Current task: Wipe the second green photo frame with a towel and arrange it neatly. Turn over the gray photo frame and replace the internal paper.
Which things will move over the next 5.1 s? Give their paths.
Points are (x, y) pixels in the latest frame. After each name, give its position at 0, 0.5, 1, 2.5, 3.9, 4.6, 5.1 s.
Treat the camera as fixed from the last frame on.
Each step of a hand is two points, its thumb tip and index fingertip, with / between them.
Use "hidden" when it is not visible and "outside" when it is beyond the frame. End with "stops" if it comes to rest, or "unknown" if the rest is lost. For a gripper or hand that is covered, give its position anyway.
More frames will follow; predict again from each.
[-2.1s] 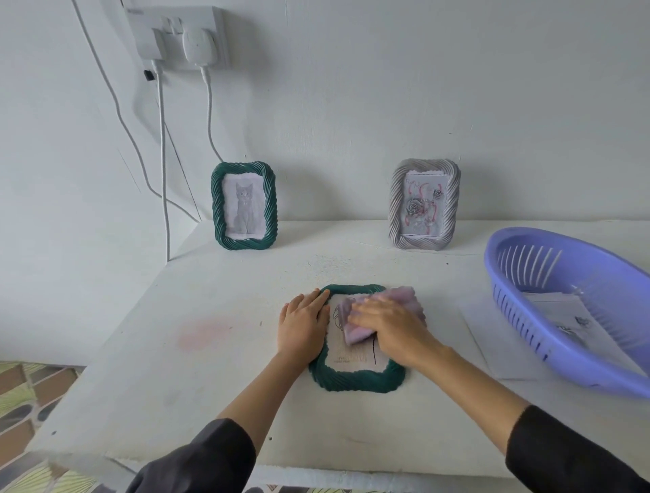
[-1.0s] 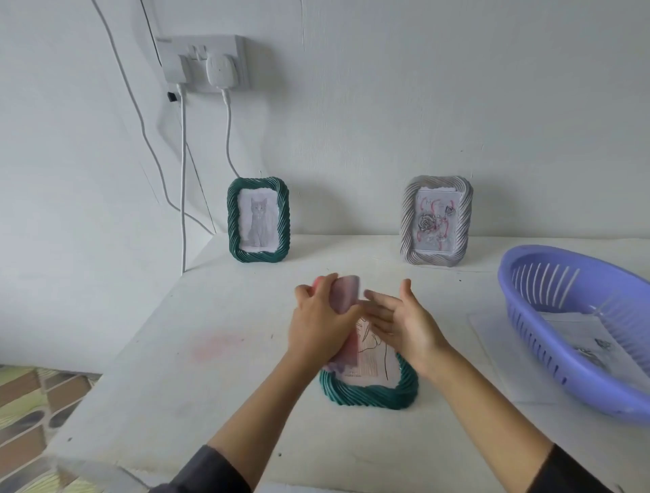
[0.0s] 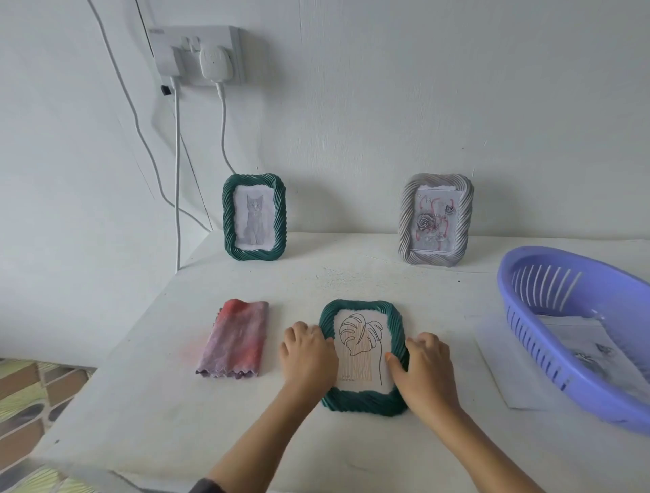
green photo frame with leaf drawing: (364, 356) (359, 296) (337, 204) (341, 217) stops
left hand: (328, 333)/(317, 330) (325, 292)/(321, 271) (311, 211)/(307, 194) (317, 237)/(312, 216) (319, 242)/(310, 221) (360, 227)/(353, 198) (409, 252)/(411, 211)
right hand: (388, 349)/(401, 347) (387, 302)/(391, 295) (356, 213)/(359, 206) (357, 247)/(364, 225) (357, 251)/(369, 227) (412, 222)/(425, 203) (456, 242)/(475, 215)

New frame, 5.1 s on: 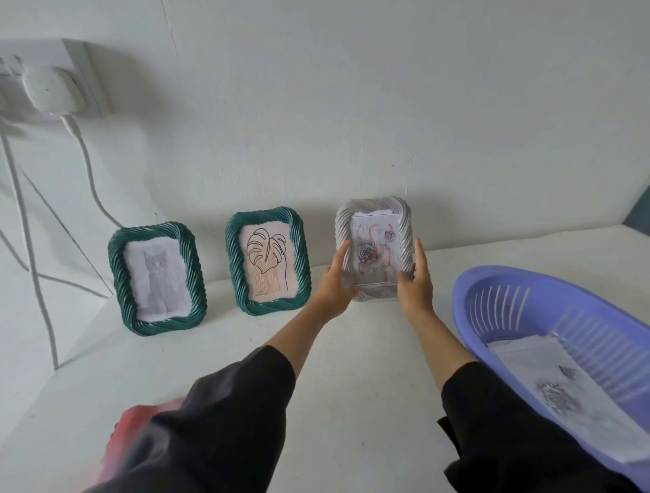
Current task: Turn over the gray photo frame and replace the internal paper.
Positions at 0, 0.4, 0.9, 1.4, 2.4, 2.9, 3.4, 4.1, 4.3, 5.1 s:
gray photo frame: (375, 248) (367, 268) (353, 333) (318, 440) (333, 434) (332, 434) (331, 430) (330, 454) (329, 455) (333, 437)
brown cardboard frame backing: hidden hidden hidden (327, 458) (331, 432) (331, 434) (331, 431) (328, 451) (328, 451) (332, 433)
white paper with drawing: (375, 248) (367, 269) (347, 331) hidden hidden hidden hidden hidden hidden hidden
left hand: (354, 290)/(348, 242) (341, 301)/(338, 257) (313, 345)/(309, 324) (287, 371)/(279, 334) (288, 374)/(291, 365) (290, 363)/(294, 363) (293, 381)/(291, 366) outside outside (285, 417)/(289, 410)
right hand: (403, 271)/(417, 238) (402, 293)/(410, 260) (389, 343)/(389, 297) (282, 440)/(276, 415) (347, 363)/(339, 357) (342, 356)/(343, 358) (354, 383)/(350, 367) outside/(377, 487) outside (363, 412)/(358, 390)

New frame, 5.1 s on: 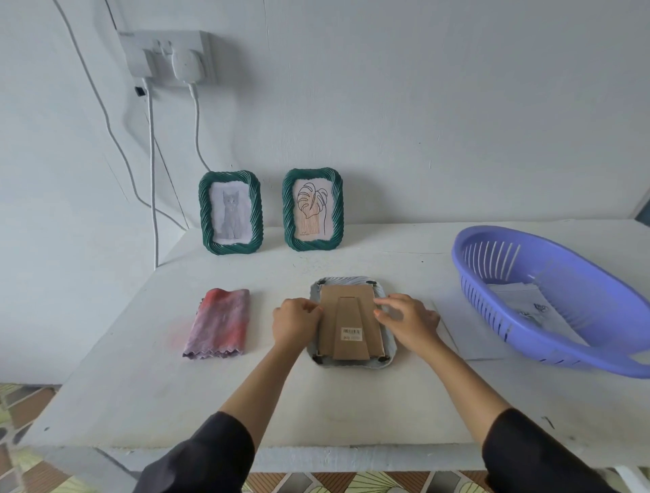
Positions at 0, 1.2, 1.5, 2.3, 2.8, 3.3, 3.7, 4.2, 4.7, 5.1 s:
brown cardboard frame backing: (350, 321) (320, 295) (277, 309) (277, 318) stops
white paper with drawing: hidden (353, 321) (353, 321) (351, 320) (343, 304) (449, 314) (470, 316) (467, 331) stops
white paper with rose drawing: (532, 312) (532, 312) (532, 312) (532, 312) (532, 312) (532, 312) (532, 312) (532, 312) (526, 312) (523, 244)
left hand: (318, 307)/(321, 307) (292, 290)/(298, 269) (246, 297)/(257, 279) (334, 313)/(314, 310) (320, 295)/(318, 297) (426, 312)/(423, 311) (456, 315)/(452, 312) (461, 261)/(447, 253) (487, 276)/(475, 258) (507, 240)/(510, 248)
right hand: (375, 309)/(373, 298) (375, 313)/(369, 300) (375, 315)/(369, 301) (375, 313)/(369, 301) (405, 302)/(403, 272) (504, 296)/(532, 289) (503, 290)/(534, 289) (514, 281)/(532, 294) (572, 327)/(568, 315) (548, 255)/(555, 267)

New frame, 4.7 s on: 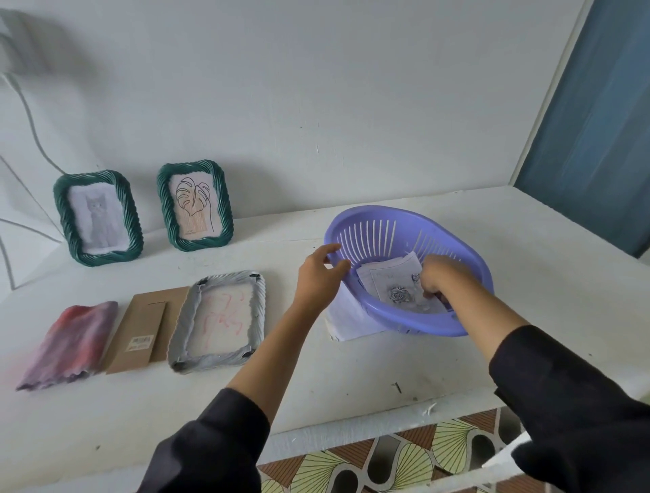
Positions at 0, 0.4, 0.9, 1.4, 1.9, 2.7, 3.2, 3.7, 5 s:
gray photo frame: (217, 320) (217, 320) (217, 320) (217, 320) (220, 321) (226, 319) (227, 320) (226, 319) (232, 320)
brown cardboard frame backing: (143, 329) (143, 329) (143, 329) (143, 329) (143, 329) (143, 329) (151, 327) (153, 323) (232, 314)
white paper with rose drawing: (398, 285) (350, 222) (216, 296) (183, 315) (161, 317) (123, 316) (71, 321) stops
left hand: (346, 256)/(339, 239) (337, 220)/(348, 228) (209, 282)/(217, 285) (202, 308)/(191, 297) (206, 317)/(199, 300) (200, 316)/(200, 300) (153, 319)/(133, 310) (159, 314)/(135, 290) (223, 307)/(213, 289)
right hand: (432, 294)/(433, 282) (374, 231)/(381, 242) (258, 287)/(269, 272) (243, 307)/(252, 297) (233, 320)/(247, 303) (244, 310)/(250, 294) (246, 310)/(249, 295) (244, 309)/(246, 293) (260, 306)/(250, 298)

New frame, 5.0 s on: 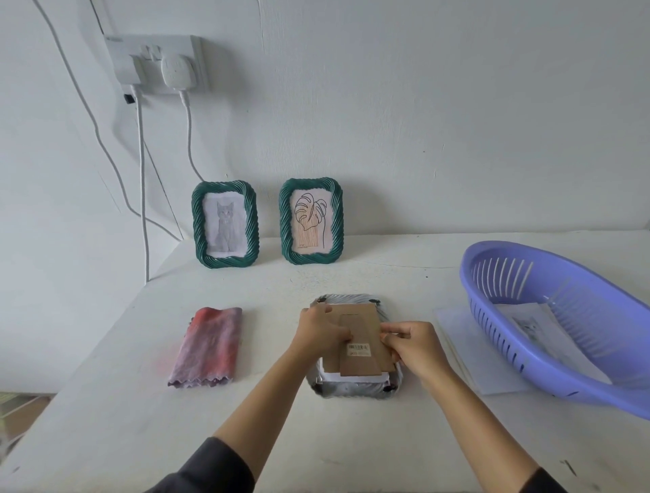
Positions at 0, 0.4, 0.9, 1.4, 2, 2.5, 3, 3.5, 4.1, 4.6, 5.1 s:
left hand: (349, 332)/(333, 309) (348, 333)/(327, 315) (348, 335)/(328, 339) (338, 329)/(329, 328) (327, 393)/(330, 372) (325, 379)/(323, 374) (331, 337)/(331, 337) (325, 301)/(326, 294) (326, 305)/(326, 301) stops
right hand: (385, 336)/(375, 326) (381, 338)/(377, 326) (382, 335)/(375, 327) (379, 334)/(377, 327) (383, 387)/(379, 372) (384, 378)/(383, 376) (382, 361)/(378, 357) (370, 303)/(369, 294) (372, 304)/(370, 306) (373, 302)/(368, 302) (372, 302)/(368, 301)

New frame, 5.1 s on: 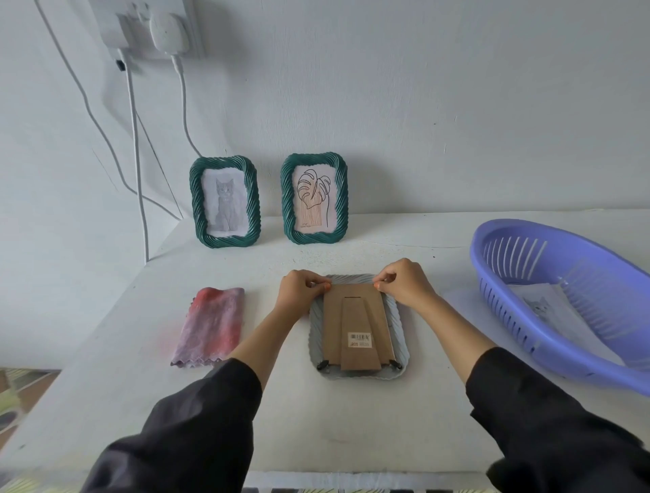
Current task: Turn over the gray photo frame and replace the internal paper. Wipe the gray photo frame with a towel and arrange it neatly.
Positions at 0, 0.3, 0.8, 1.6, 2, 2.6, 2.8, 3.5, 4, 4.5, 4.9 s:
pink and purple towel: (209, 326) (209, 326) (209, 326) (209, 326) (209, 326) (209, 326) (209, 326) (350, 301) (353, 294) (361, 299) (379, 302)
gray photo frame: (357, 326) (357, 326) (357, 325) (341, 309) (350, 326) (350, 326) (350, 327) (349, 332) (354, 327) stops
brown cardboard frame backing: (357, 325) (357, 326) (357, 325) (338, 357) hidden hidden hidden hidden hidden hidden hidden
white paper with rose drawing: hidden hidden hidden (341, 307) (349, 319) (351, 320) (351, 320) (352, 325) (352, 328) (351, 327) (351, 320)
left hand: (328, 285)/(328, 281) (329, 284)/(329, 280) (314, 313)/(314, 299) (323, 274)/(306, 248) (322, 307)/(318, 279) (260, 293)/(231, 274) (250, 313)/(206, 303) (311, 251)/(328, 261) (316, 294)/(316, 275) stops
right hand: (378, 283)/(374, 281) (375, 283)/(373, 282) (398, 326)/(388, 307) (355, 280)/(345, 277) (380, 311)/(387, 286) (382, 312)/(389, 287) (381, 313)/(388, 288) (336, 296)/(339, 287) (354, 301)/(329, 277) (368, 303)/(333, 285) (388, 297)/(358, 290)

